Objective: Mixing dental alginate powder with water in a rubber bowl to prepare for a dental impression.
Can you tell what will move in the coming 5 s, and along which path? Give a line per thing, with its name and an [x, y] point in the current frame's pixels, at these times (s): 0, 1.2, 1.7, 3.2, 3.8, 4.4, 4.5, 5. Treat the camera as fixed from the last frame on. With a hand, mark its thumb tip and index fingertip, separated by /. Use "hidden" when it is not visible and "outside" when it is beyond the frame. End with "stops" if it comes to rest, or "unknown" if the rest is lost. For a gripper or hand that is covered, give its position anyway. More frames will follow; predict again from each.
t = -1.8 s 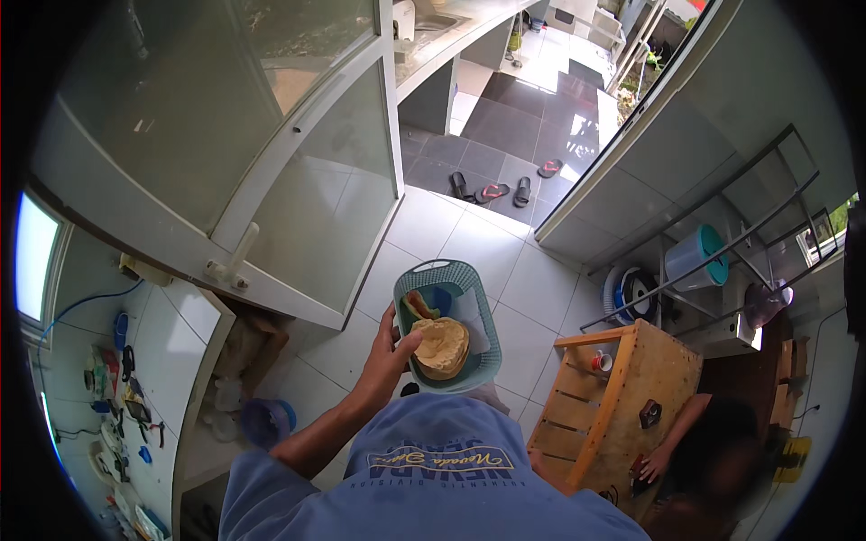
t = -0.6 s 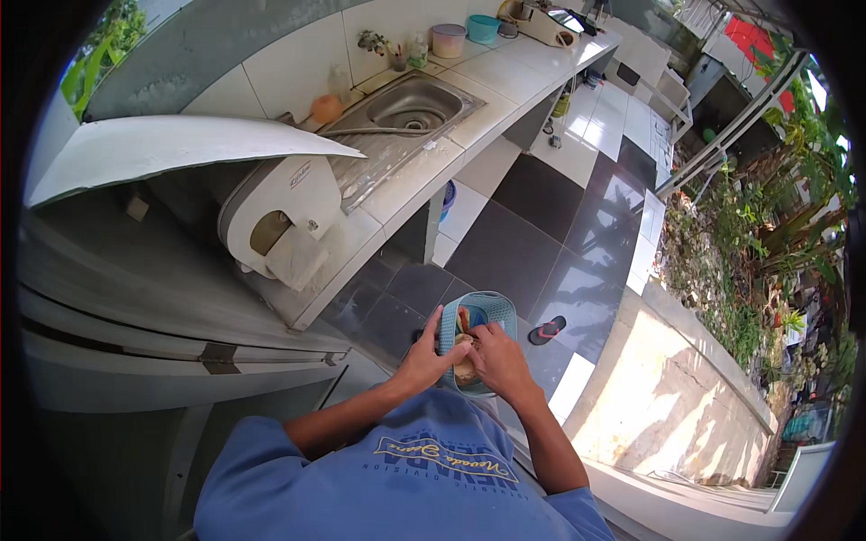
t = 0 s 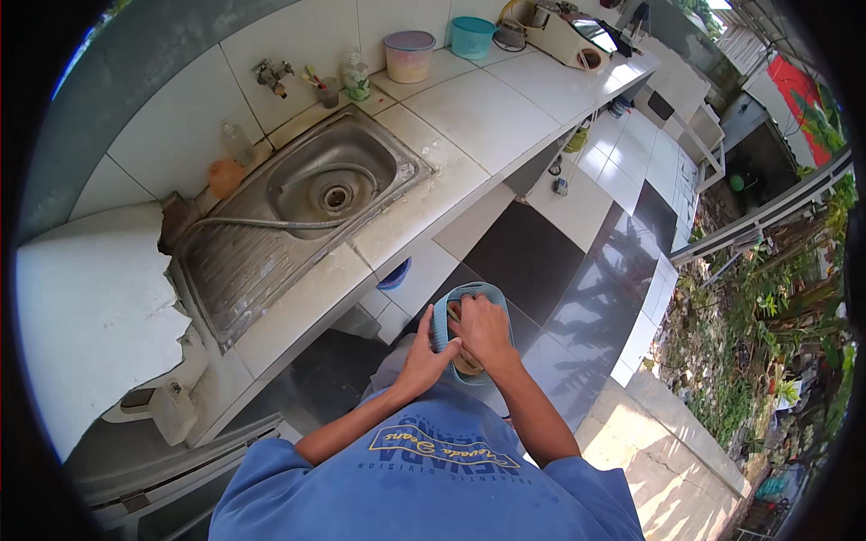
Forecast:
teal plastic basket: [471, 329] [523, 86] stops
beige plaster dental cast: [467, 360] [530, 92] stops
blue dental impression tray: [456, 311] [552, 100] [558, 92] stops
round purple lid: [409, 41] [409, 41] [409, 41] [476, 5] [475, 28] stops
pink measuring scoop: hidden hidden hidden [463, 70] [463, 70] [463, 79] [463, 80] [461, 92]
orange rubber mixing bowl: [225, 176] [225, 176] [225, 176] [225, 176] [204, 227] [187, 252] [190, 248] [373, 124]
left hand: [460, 341]/[429, 309] [502, 93]/[487, 101] [427, 76]/[414, 82] [385, 117]/[363, 121] [209, 222]/[185, 238] [195, 253]/[170, 271] [195, 254]/[172, 280] [360, 139]/[357, 150]
right hand: [450, 318]/[464, 307] [552, 105]/[551, 92] [533, 65]/[531, 62] [488, 15]/[485, 11] [487, 40]/[480, 37] [475, 71]/[471, 69] [477, 73]/[472, 70] [468, 79]/[466, 81]

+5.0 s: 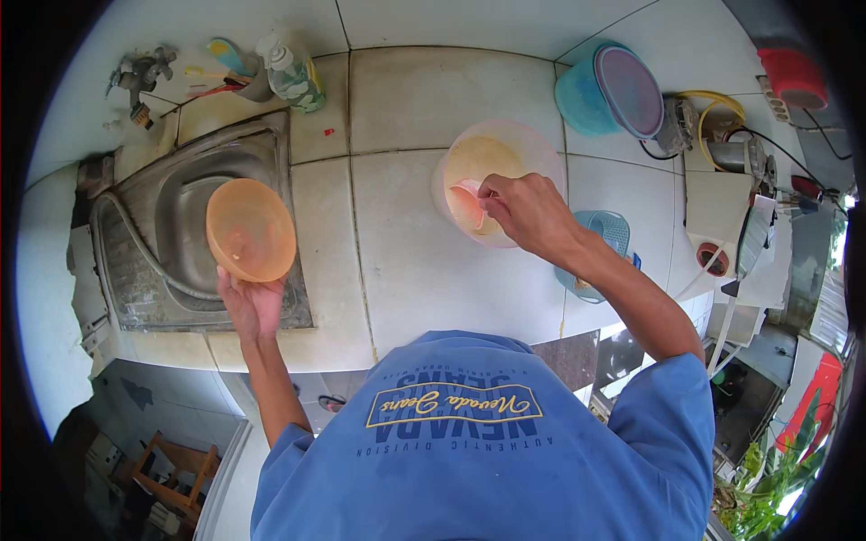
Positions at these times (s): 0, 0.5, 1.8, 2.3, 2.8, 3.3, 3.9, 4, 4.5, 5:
pink measuring scoop: [470, 204] [520, 195] [484, 266] [507, 165] stops
orange rubber mixing bowl: [250, 230] [436, 290] [490, 296] [418, 306] [226, 314] [173, 339] [153, 309] [154, 314] [162, 317] [165, 271]
light blue mixing spatula: [231, 57] [231, 57] [231, 57] [231, 57] [224, 60] [233, 41] [160, 34] [161, 34] [164, 36] [129, 115]
metal tap handle: [122, 73] [122, 73] [122, 73] [122, 73] [122, 73] [122, 73] [150, 53] [152, 53] [161, 47] [166, 40]
left hand: [216, 266]/[239, 233] [376, 287]/[426, 265] [430, 290]/[480, 264] [365, 304]/[411, 275] [206, 309]/[241, 283] [169, 338]/[188, 316] [147, 311]/[167, 284] [150, 316]/[168, 290] [157, 322]/[177, 294] [152, 272]/[171, 244]
right hand: [495, 202]/[493, 195] [553, 204]/[544, 197] [542, 304]/[536, 291] [572, 193]/[582, 169] [234, 66]/[255, 58] [238, 21]/[257, 17] [142, 62]/[164, 36] [144, 60]/[165, 35] [145, 63]/[166, 38] [121, 111]/[132, 90]

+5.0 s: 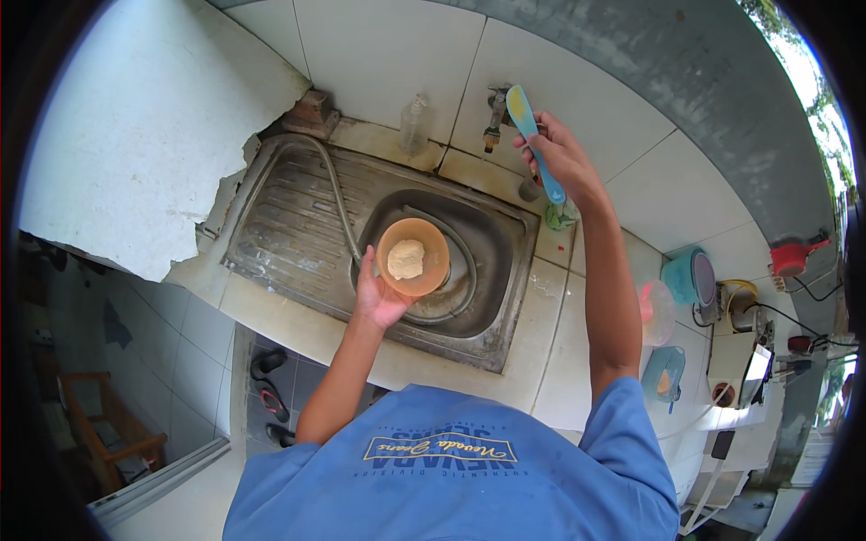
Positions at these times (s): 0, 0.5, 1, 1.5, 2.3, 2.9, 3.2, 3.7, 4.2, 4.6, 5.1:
orange rubber mixing bowl: [413, 257] [476, 166] [452, 192] [445, 264] [445, 254] [447, 250] [446, 249] [441, 253] [452, 267] [450, 268] [444, 263]
light blue mixing spatula: [536, 143] [571, 314] [543, 258] [460, 260] [470, 252] [476, 247] [469, 259] [459, 278] [472, 267] [478, 258] [452, 303]
left hand: [374, 246]/[409, 240] [452, 157]/[474, 152] [427, 185]/[452, 180] [415, 246]/[442, 240] [415, 227]/[433, 222] [417, 222]/[430, 215] [417, 220]/[429, 213] [405, 234]/[433, 228] [421, 251]/[449, 244] [420, 248]/[448, 245] [409, 239]/[433, 232]
right hand: [531, 133]/[527, 124] [574, 315]/[569, 306] [556, 280]/[551, 268] [487, 278]/[476, 263] [491, 276]/[482, 256] [496, 271]/[489, 251] unknown

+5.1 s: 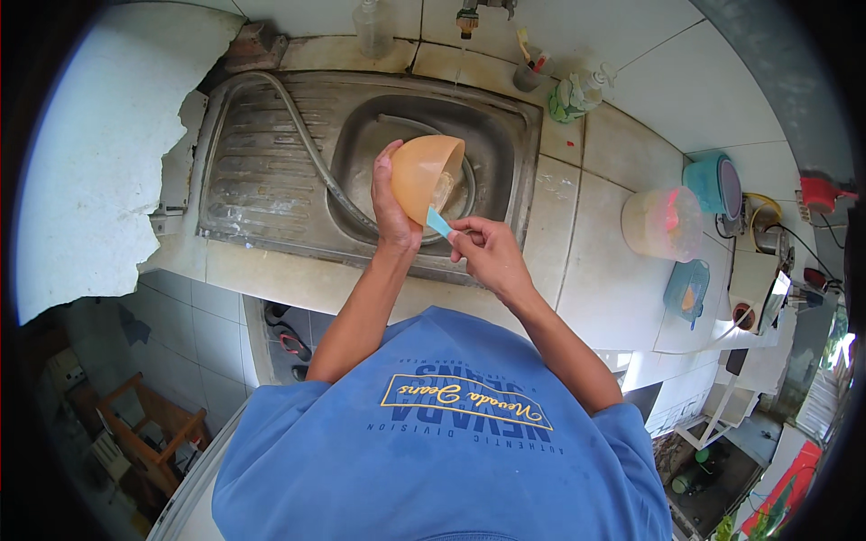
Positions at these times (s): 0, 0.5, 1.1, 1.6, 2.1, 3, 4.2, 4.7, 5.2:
orange rubber mixing bowl: [426, 177] [438, 188] [443, 200] [440, 183] [434, 190] [349, 228] [405, 202] [408, 202] [422, 205]
light blue mixing spatula: [441, 225] [449, 212] [467, 224] [445, 210] [466, 163] [404, 247] [453, 222] [417, 228] [425, 214]
left hand: [377, 157]/[407, 142] [398, 171]/[430, 158] [401, 169]/[435, 164] [391, 167]/[430, 156] [398, 154]/[435, 158] [301, 221]/[334, 200] [349, 191]/[387, 170] [354, 200]/[390, 176] [365, 196]/[402, 177]
right hand: [459, 230]/[454, 220] [489, 215]/[483, 208] [492, 225]/[488, 216] [484, 220]/[476, 205] [499, 184]/[492, 176] [433, 50]/[428, 49] [422, 178]/[430, 169] [461, 230]/[457, 219] [469, 227]/[480, 226]

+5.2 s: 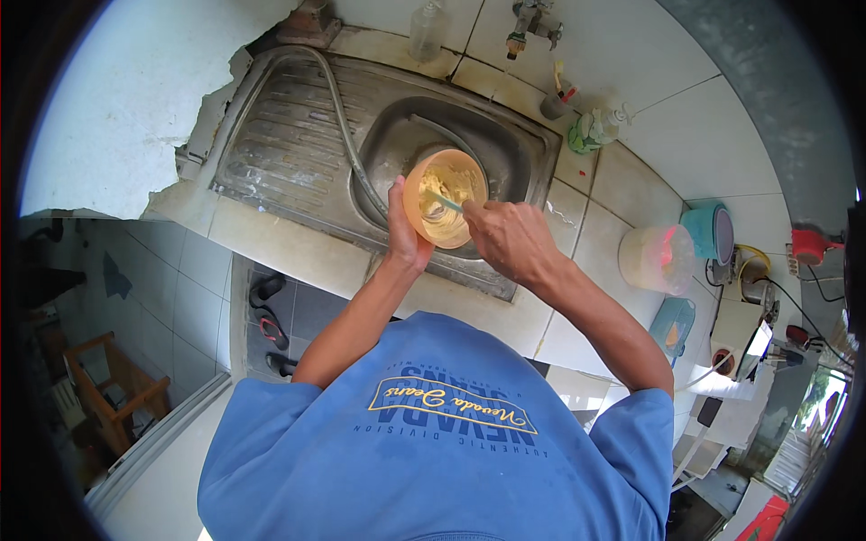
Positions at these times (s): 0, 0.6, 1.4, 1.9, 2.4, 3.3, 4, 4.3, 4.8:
orange rubber mixing bowl: [445, 197] [460, 212] [445, 193] [445, 188] [441, 191] [459, 194] [448, 197] stops
light blue mixing spatula: [449, 204] [469, 218] [470, 205] [469, 190] [481, 183] [514, 245] [471, 214] [468, 216] [474, 204]
left hand: [395, 177]/[431, 168] [432, 173]/[467, 182] [407, 163]/[444, 157] [398, 165]/[434, 158] [400, 164]/[436, 161] [410, 157]/[454, 153] [408, 168]/[441, 159] [399, 166]/[434, 154] [407, 176]/[433, 165]
right hand: [488, 223]/[497, 225] [501, 223]/[483, 203] [494, 219]/[494, 217] [486, 229]/[486, 221] [495, 215]/[494, 206] [517, 308]/[528, 287] [497, 225]/[496, 214] [481, 225]/[479, 225] [483, 225]/[486, 236]

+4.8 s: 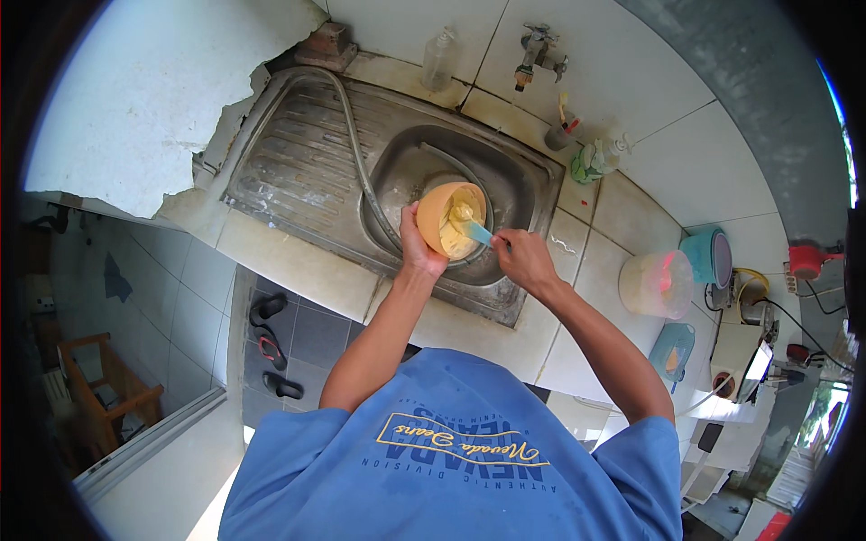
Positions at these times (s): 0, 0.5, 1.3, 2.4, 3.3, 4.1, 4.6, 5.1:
orange rubber mixing bowl: [451, 220] [457, 230] [481, 241] [457, 233] [488, 277] [473, 216] [466, 221] [469, 236]
light blue mixing spatula: [479, 233] [457, 268] [502, 206] [471, 231] [489, 301] [497, 225] [506, 205] [457, 272]
left hand: [416, 203]/[441, 194] [424, 203]/[448, 196] [464, 201]/[489, 222] [431, 194]/[466, 201] [469, 251]/[489, 251] [445, 192]/[471, 192] [435, 192]/[471, 190] [435, 200]/[472, 189]
right hand: [488, 253]/[490, 263] [469, 273]/[462, 283] [524, 200]/[530, 198] [502, 251]/[489, 232] [498, 310]/[492, 317] [501, 243]/[501, 252] [520, 228]/[526, 230] [490, 274]/[484, 277]

